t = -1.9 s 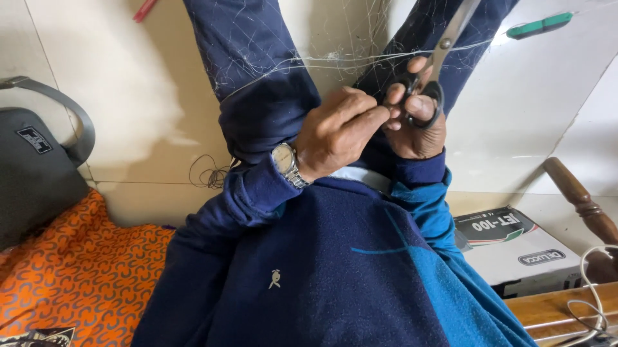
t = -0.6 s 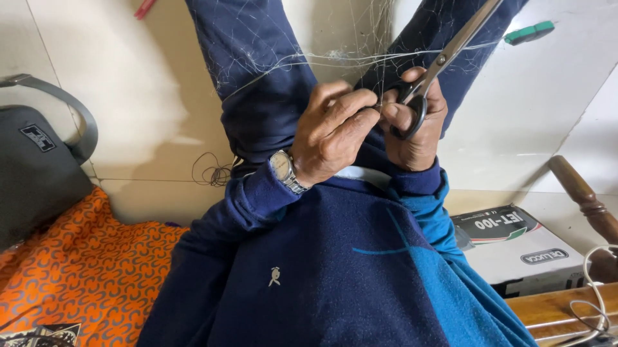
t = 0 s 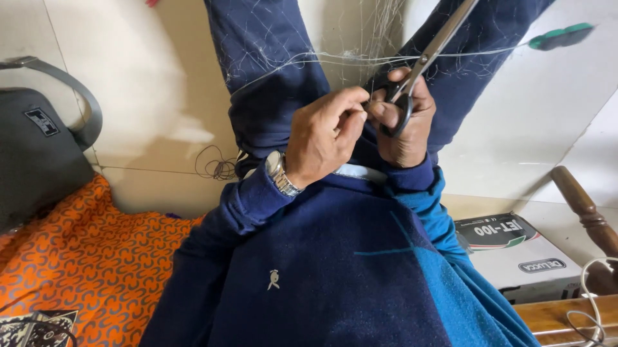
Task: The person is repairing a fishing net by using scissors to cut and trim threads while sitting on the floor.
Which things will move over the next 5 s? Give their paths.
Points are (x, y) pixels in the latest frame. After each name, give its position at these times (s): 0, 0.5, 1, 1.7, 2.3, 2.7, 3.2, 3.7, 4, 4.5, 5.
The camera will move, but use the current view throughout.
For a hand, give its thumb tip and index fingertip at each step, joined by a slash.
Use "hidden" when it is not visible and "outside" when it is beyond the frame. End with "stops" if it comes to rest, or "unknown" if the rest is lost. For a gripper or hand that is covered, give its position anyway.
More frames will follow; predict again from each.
black-handled scissors: (423, 62) (400, 65) (410, 88) (394, 158) (385, 142) (390, 142) (394, 140) (486, 78) (436, 51) (481, 56) (478, 58)
thin white fishing net: (372, 46) (365, 47) (366, 48) (354, 59) (353, 58) (357, 58) (355, 57) (369, 54) (379, 54) stops
left hand: (362, 107)/(366, 97) (351, 93)/(351, 100) (350, 111)/(357, 112) (347, 121)/(349, 118) (345, 117)/(344, 124) (347, 122)/(342, 122) (348, 122)/(343, 124) (379, 134)/(382, 140) (393, 133)/(401, 136) (410, 151)/(418, 147) (398, 88)/(403, 85)
right hand: (374, 105)/(396, 77) (351, 105)/(372, 80) (359, 129)/(380, 100) (388, 191)/(387, 154) (389, 179)/(386, 138) (400, 177)/(395, 141) (409, 176)/(401, 140) (425, 117)/(451, 89) (392, 93)/(411, 57) (433, 103)/(452, 67) (432, 103)/(450, 67)

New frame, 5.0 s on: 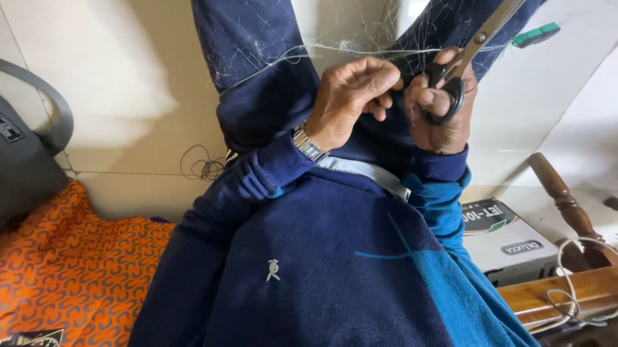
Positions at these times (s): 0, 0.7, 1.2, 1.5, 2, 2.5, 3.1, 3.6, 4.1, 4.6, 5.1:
black-handled scissors: (471, 48) (460, 48) (439, 56) (428, 64) (420, 64) (417, 71) (428, 118) (395, 148) (393, 141) (394, 141) (438, 135)
left hand: (392, 79)/(397, 76) (357, 101)/(367, 96) (365, 130)/(342, 128) (364, 122)/(334, 129) (350, 125)/(329, 119) (351, 137)/(333, 129) (356, 130)/(340, 123) (371, 134)/(354, 125) (375, 136)/(358, 128) (375, 137)/(359, 127) (369, 137)/(351, 128)
right hand: (426, 94)/(444, 58) (411, 93)/(433, 57) (390, 104)/(412, 66) (382, 114)/(402, 79) (378, 114)/(393, 78) (379, 121)/(391, 86) (389, 150)/(406, 124) (371, 180)/(384, 142) (356, 168)/(376, 139) (364, 160)/(376, 138) (419, 184)/(414, 143)

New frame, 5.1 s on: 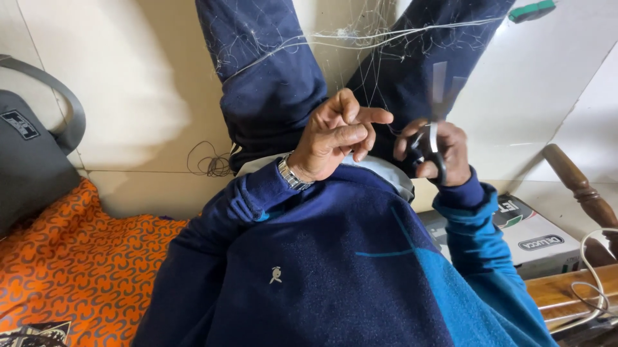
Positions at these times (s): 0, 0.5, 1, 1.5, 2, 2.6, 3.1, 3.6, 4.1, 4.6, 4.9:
black-handled scissors: (435, 125) (407, 134) (403, 121) (412, 127) (427, 67) (455, 71) (515, 67) (515, 64) (506, 58) (512, 61) (501, 65)
left hand: (363, 128)/(346, 119) (370, 136)/(354, 120) (378, 141)/(360, 123) (375, 136)/(360, 121) (357, 128)/(342, 117) (365, 122)/(362, 118) (388, 122)/(406, 98) (378, 85)/(387, 68) (360, 101)/(358, 95) (373, 101)/(372, 98) (366, 93)/(365, 82)
right hand: (417, 175)/(412, 135) (378, 158)/(407, 120) (375, 140)/(408, 113) (383, 130)/(401, 113) (398, 118)/(404, 84) (435, 128)/(430, 85) (505, 113)/(491, 68) (502, 111)/(489, 65) (496, 102)/(481, 60) (503, 110)/(491, 61) (490, 115)/(480, 66)

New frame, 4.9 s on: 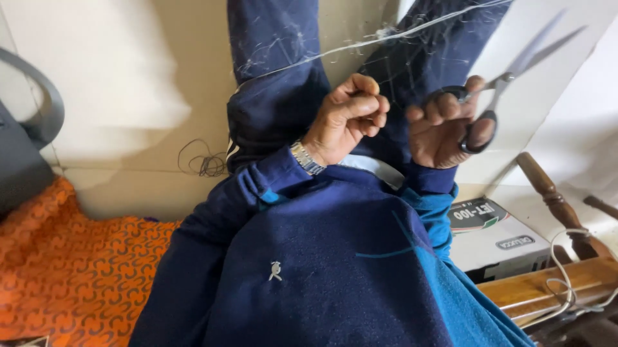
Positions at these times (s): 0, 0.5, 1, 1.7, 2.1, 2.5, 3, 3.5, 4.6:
black-handled scissors: (504, 81) (468, 95) (459, 101) (450, 141) (439, 144) (435, 140) (422, 130) (438, 115) (424, 139)
thin white fishing net: (390, 39) (396, 44) (393, 46) (389, 47) (388, 45) (388, 49) (385, 44) (378, 46) (378, 47)
left hand: (374, 99)/(374, 88) (425, 96)/(426, 92) (420, 103)/(418, 101) (398, 117)/(399, 114) (398, 120)/(400, 120) (397, 124)/(395, 124) (393, 128)/(392, 127) (362, 106)/(366, 86) (382, 117)/(386, 117)
right hand: (491, 127)/(484, 81) (455, 140)/(444, 100) (434, 142)/(435, 103) (455, 183)/(439, 149) (448, 180)/(427, 146) (445, 178)/(422, 143) (434, 158)/(434, 142) (423, 160)/(418, 126) (435, 177)/(413, 142)

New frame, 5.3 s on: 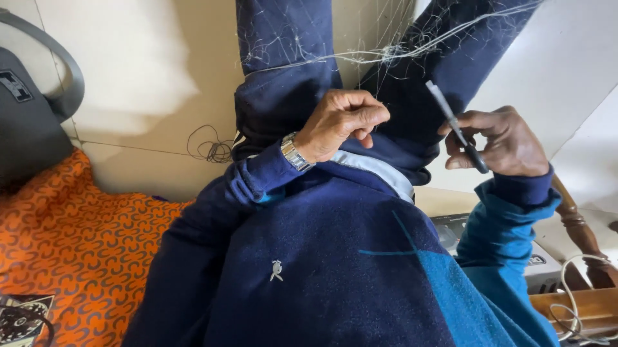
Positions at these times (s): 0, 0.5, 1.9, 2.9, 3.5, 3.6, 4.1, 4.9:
black-handled scissors: (457, 129) (430, 127) (397, 120) (412, 56) (449, 24) (444, 32) (417, 46) (427, 36)
thin white fishing net: (389, 50) (389, 45) (386, 55) (386, 45) (384, 39) (384, 42) (375, 40) (382, 37)
left hand: (383, 116)/(385, 118) (372, 91)/(380, 90) (361, 120)/(368, 129) (359, 113)/(358, 122) (339, 85)/(335, 36) (337, 72)/(332, 23) (326, 68)/(347, 51) (349, 69)/(354, 26)
right hand: (451, 171)/(444, 136) (426, 166)/(421, 131) (411, 155)/(399, 115) (363, 94)/(387, 66) (385, 68)/(418, 30) (382, 79)/(413, 40) (379, 85)/(396, 53) (381, 78)/(400, 44)

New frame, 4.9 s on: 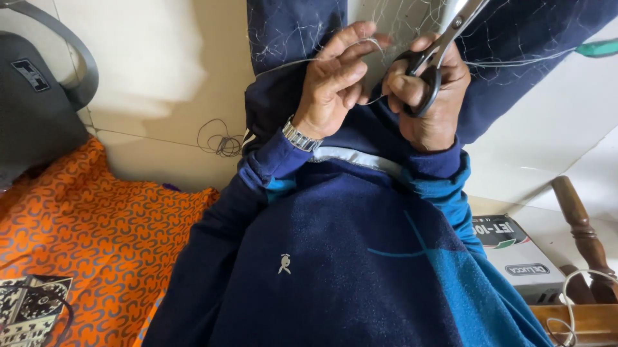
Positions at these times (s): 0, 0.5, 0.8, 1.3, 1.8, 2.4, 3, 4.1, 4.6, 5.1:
black-handled scissors: (446, 39) (448, 39) (416, 50) (418, 122) (396, 102) (435, 104) (495, 10) (531, 29) (548, 33) (541, 39)
thin white fishing net: (398, 39) (395, 40) (387, 40) (390, 47) (390, 48) (389, 36) (401, 64) (403, 58) (428, 61) (439, 65)
left hand: (362, 70)/(369, 25) (364, 81)/(370, 78) (364, 79)/(367, 69) (361, 89)/(363, 87) (358, 87)/(354, 89) (347, 86)/(348, 83) (344, 83)/(359, 71) (351, 85)/(348, 62) (430, 39)/(448, 15) (419, 25)/(413, 34)
right hand: (395, 82)/(417, 47) (393, 85)/(415, 48) (367, 93)/(392, 60) (413, 169)/(420, 129) (412, 149)/(404, 98) (456, 147)/(444, 103) (468, 14)/outside (518, 12)/outside (529, 22)/outside (525, 28)/outside

